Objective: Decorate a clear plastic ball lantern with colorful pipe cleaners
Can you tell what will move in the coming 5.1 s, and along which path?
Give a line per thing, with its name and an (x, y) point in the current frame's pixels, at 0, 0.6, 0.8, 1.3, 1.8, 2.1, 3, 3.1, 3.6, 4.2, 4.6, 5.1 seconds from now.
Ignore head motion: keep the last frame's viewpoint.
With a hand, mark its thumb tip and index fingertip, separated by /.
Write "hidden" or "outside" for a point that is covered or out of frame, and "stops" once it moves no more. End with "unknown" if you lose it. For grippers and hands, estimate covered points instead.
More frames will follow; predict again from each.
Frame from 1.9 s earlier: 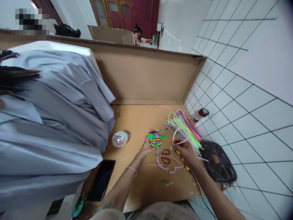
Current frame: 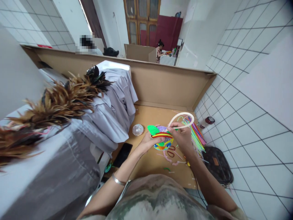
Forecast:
decorated clear plastic ball lantern: (162, 137) (164, 138) (164, 139) (163, 137) (164, 137) (163, 137) (164, 136) (164, 136) (164, 134) (164, 132) stops
cream pipe cleaner loop: (182, 121) (179, 120) (177, 119) (175, 118) (176, 117) (175, 116) (173, 116) (174, 115) (173, 111) (175, 109) stops
left hand: (165, 139)/(161, 126) (167, 140)/(163, 125) (167, 141)/(163, 126) (166, 139)/(163, 126) (166, 139)/(163, 125) (166, 139)/(163, 124) (167, 139)/(167, 125) (168, 139)/(167, 124) (167, 138)/(165, 122) stops

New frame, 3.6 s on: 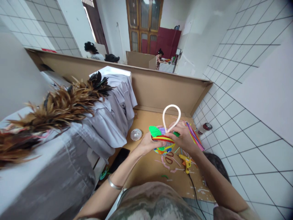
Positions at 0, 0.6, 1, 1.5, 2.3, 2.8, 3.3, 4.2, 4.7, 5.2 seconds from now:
cream pipe cleaner loop: (172, 117) (173, 115) (174, 116) (174, 116) (174, 112) (173, 112) (175, 113) (173, 111) (168, 109) (169, 109)
left hand: (166, 144)/(163, 128) (167, 142)/(163, 125) (166, 142)/(162, 126) (167, 142)/(163, 126) (167, 139)/(163, 123) (166, 138)/(162, 122) (168, 141)/(164, 124) (168, 140)/(163, 122) (165, 138)/(162, 118) (165, 138)/(164, 118)
right hand: (165, 132)/(166, 136) (165, 130)/(165, 133) (165, 131)/(165, 133) (165, 131)/(165, 133) (166, 127)/(166, 130) (167, 127)/(166, 131) (167, 130)/(168, 132) (166, 129)/(167, 130) (178, 141)/(179, 117) (167, 150)/(167, 129)

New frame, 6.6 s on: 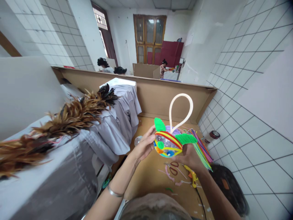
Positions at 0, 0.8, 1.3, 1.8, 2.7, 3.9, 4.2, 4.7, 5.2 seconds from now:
decorated clear plastic ball lantern: (168, 142) (169, 135) (166, 135) (162, 136) (158, 136) (152, 133) (154, 134) (155, 132) (160, 134)
cream pipe cleaner loop: (181, 111) (190, 102) (193, 102) (192, 102) (187, 101) (185, 91) (186, 92) (183, 91) (184, 99)
left hand: (155, 136)/(161, 125) (158, 143)/(163, 129) (153, 138)/(164, 131) (146, 137)/(159, 130) (143, 138)/(154, 130) (136, 136)/(148, 126) (138, 135)/(149, 127) (139, 137)/(150, 126) (149, 143)/(154, 128)
right hand: (169, 158)/(169, 135) (166, 148)/(173, 132) (164, 151)/(173, 132) (167, 154)/(178, 132) (167, 155)/(177, 133) (166, 154)/(173, 133) (168, 154)/(175, 134) (178, 148)/(181, 148) unknown

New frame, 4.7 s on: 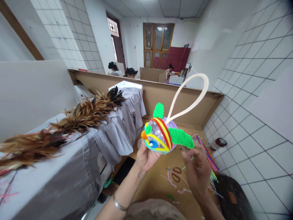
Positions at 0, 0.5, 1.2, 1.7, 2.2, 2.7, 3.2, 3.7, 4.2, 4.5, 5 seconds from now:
decorated clear plastic ball lantern: (159, 135) (164, 137) (170, 142) (170, 141) (173, 142) (173, 144) (173, 143) (174, 145) (175, 144) (172, 142) (173, 141)
cream pipe cleaner loop: (189, 97) (190, 104) (203, 112) (205, 112) (211, 112) (212, 116) (205, 115) (205, 116) (202, 114) (195, 112) (196, 114)
left hand: (144, 139)/(155, 129) (153, 145)/(159, 131) (161, 150)/(166, 136) (162, 151)/(166, 136) (164, 152)/(168, 138) (165, 155)/(167, 139) (165, 153)/(167, 135) (167, 156)/(167, 135) (167, 155)/(169, 137) (165, 152)/(167, 136) (167, 151)/(167, 134)

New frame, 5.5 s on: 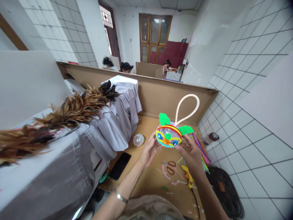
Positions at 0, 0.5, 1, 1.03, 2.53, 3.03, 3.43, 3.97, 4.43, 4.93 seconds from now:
decorated clear plastic ball lantern: (169, 135) (169, 136) (165, 139) (165, 138) (163, 149) (162, 148) (162, 149) (162, 150) (162, 150) (161, 152)
cream pipe cleaner loop: (187, 108) (180, 113) (171, 120) (171, 120) (168, 137) (168, 134) (168, 136) (168, 137) (167, 136) (163, 138)
left hand: (155, 138)/(161, 131) (160, 139)/(161, 132) (158, 140)/(158, 134) (158, 140)/(158, 133) (158, 151)/(158, 144) unknown
right hand: (176, 145)/(180, 134) (176, 145)/(178, 133) (170, 144)/(171, 134) (170, 144)/(171, 134) unknown

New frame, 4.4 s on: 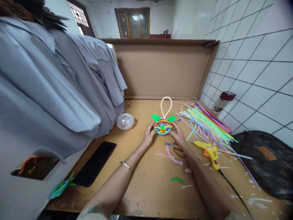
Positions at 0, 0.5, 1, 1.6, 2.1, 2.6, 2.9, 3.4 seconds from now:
cream pipe cleaner loop: (166, 106) (161, 109) (161, 107) (163, 105) stops
left hand: (156, 129)/(154, 123) (155, 124)/(155, 121) (155, 122)/(156, 120) (156, 119)/(157, 118) (153, 116)/(154, 117) (156, 117)/(155, 119) (156, 117)/(156, 119) (152, 116)/(154, 117)
right hand: (168, 130)/(169, 122) (168, 127)/(170, 122) (167, 126)/(168, 121) (166, 123)/(168, 120) stops

